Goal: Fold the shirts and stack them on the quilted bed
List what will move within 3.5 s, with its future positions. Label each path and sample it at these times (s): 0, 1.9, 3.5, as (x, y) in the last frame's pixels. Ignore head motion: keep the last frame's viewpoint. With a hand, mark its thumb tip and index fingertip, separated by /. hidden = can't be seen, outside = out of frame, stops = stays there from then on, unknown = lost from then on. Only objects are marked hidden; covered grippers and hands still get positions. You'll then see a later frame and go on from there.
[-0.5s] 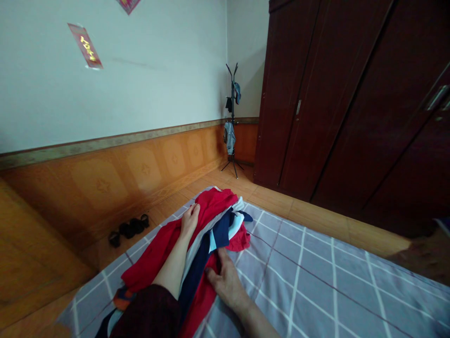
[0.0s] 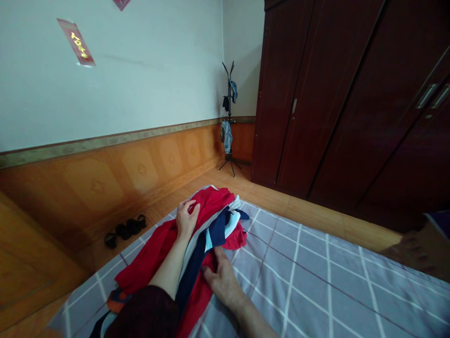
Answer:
red T-shirt with China print: (179, 230) (199, 236) outside
left hand: (198, 204)/(197, 202) (206, 213)/(205, 204) (216, 295)/(233, 268)
right hand: (206, 269)/(203, 239) (243, 238)/(238, 231) unknown

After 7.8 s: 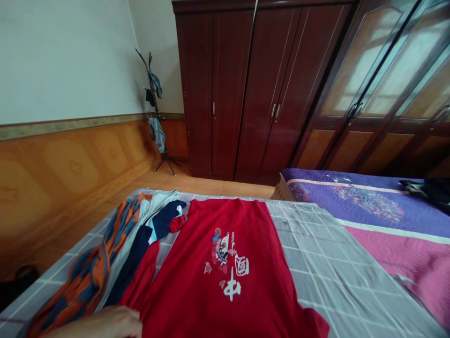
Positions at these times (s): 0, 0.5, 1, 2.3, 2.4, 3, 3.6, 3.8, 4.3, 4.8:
red T-shirt with China print: (242, 248) (227, 265) (227, 259) stops

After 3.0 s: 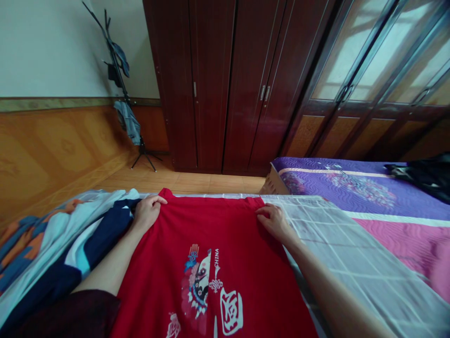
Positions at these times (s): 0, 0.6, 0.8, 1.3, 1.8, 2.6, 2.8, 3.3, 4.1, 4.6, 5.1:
left hand: (158, 202)/(166, 203) (166, 203)/(171, 200) (167, 203)/(171, 197) (168, 205)/(168, 195) (163, 200)/(164, 191) (165, 221)/(168, 222) (156, 221)/(162, 223) (161, 203)/(163, 200) (182, 212)/(178, 199) (171, 261)/(180, 235) outside
right hand: (261, 215)/(255, 214) (254, 217)/(254, 207) (252, 217)/(251, 204) (255, 216)/(258, 203) (258, 206)/(260, 196) (255, 215)/(254, 218) (259, 221)/(253, 221) (266, 211)/(262, 208) (244, 220)/(250, 205) stops

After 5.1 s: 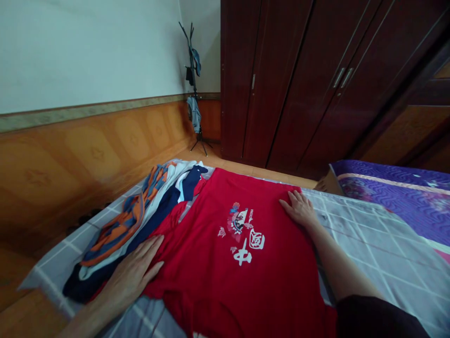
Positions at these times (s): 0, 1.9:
left hand: (162, 261)/(166, 238) outside
right hand: (282, 201)/(288, 193) (292, 281)/(293, 286)

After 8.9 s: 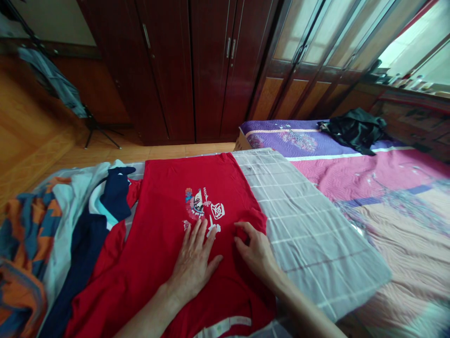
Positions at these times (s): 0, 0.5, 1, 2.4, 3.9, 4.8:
red T-shirt with China print: (197, 228) (197, 229) (197, 228) (204, 228) (207, 224) (208, 225)
left hand: (218, 253)/(217, 227) (218, 253)/(220, 228) (231, 285)/(245, 262) outside/(55, 332) (137, 284)/(142, 267) (132, 253)/(136, 245)
right hand: (239, 238)/(233, 226) (232, 241)/(227, 227) (255, 228)/(250, 210) (188, 328)/(163, 292) (187, 329)/(166, 311) (192, 277)/(180, 271)

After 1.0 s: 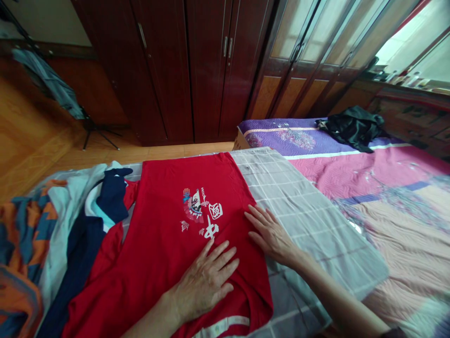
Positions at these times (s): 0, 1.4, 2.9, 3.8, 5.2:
red T-shirt with China print: (194, 228) (202, 228) (204, 224) stops
left hand: (229, 285)/(242, 262) outside/(50, 336) (134, 286)/(139, 269) (129, 255)/(133, 246) (171, 253)/(163, 228)
right hand: (253, 227)/(248, 209) (185, 329)/(160, 293) (185, 329)/(163, 312) (190, 277)/(177, 272) (187, 281)/(178, 273)

